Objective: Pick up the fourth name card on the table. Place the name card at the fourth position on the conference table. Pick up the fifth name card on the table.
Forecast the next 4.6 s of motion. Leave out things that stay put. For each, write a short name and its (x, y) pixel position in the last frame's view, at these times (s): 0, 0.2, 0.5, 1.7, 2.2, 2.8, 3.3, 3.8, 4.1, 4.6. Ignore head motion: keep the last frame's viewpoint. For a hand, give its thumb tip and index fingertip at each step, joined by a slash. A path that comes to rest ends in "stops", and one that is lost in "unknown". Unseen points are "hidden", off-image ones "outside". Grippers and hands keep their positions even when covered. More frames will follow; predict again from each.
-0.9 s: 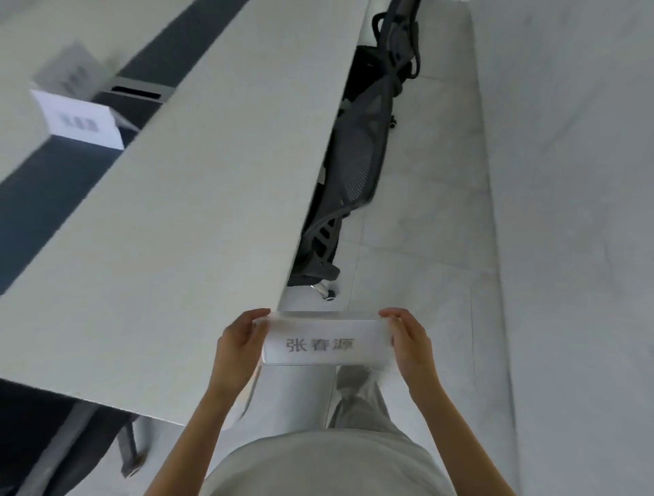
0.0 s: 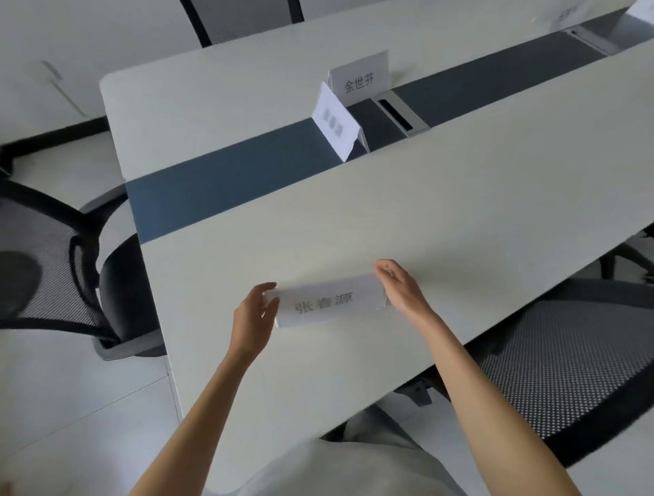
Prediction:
white name card reading 张春源: (327, 301) (319, 296) (321, 294) (410, 209) (414, 159) (418, 141) stops
white name card reading 李杰: hidden hidden hidden (308, 321) (308, 321) (308, 321) (308, 321) (312, 319) (322, 341) outside
left hand: (274, 299)/(275, 287) (268, 299)/(268, 289) (266, 295)/(268, 285) (389, 222)/(399, 211) (403, 171)/(405, 152) (392, 162)/(385, 158) (273, 233)/(278, 230) (262, 313)/(258, 303) (252, 326)/(257, 317) (452, 440)/(466, 439)
right hand: (377, 266)/(371, 265) (361, 264)/(358, 255) (365, 265)/(359, 257) (462, 219)/(461, 204) (452, 160)/(452, 147) (450, 163)/(448, 149) (380, 252)/(371, 249) (360, 294)/(362, 281) (369, 338)/(375, 323) outside

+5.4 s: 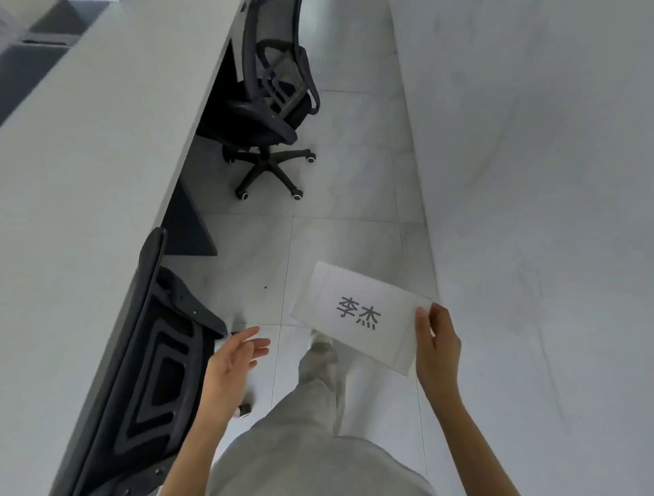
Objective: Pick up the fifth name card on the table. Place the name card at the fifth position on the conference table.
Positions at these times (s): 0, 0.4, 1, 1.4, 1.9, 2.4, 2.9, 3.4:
white name card reading 李杰: (361, 316) (359, 220) (240, 111) (196, 86) (130, 45) (95, 49) (96, 47) (91, 42)
left hand: (248, 344)/(264, 331) (274, 156)/(284, 148) (206, 121)/(208, 111) (145, 101)/(144, 96) (93, 64)/(92, 50) (74, 47)/(62, 50) (86, 45)/(70, 45) (94, 50)/(79, 55)
right hand: (422, 309)/(414, 311) (389, 168)/(390, 179) (243, 43)/(246, 55) (189, 17)/(191, 33) outside/(130, 2) (91, 3)/(87, 8) (91, 7)/(84, 10) (117, 27)/(107, 26)

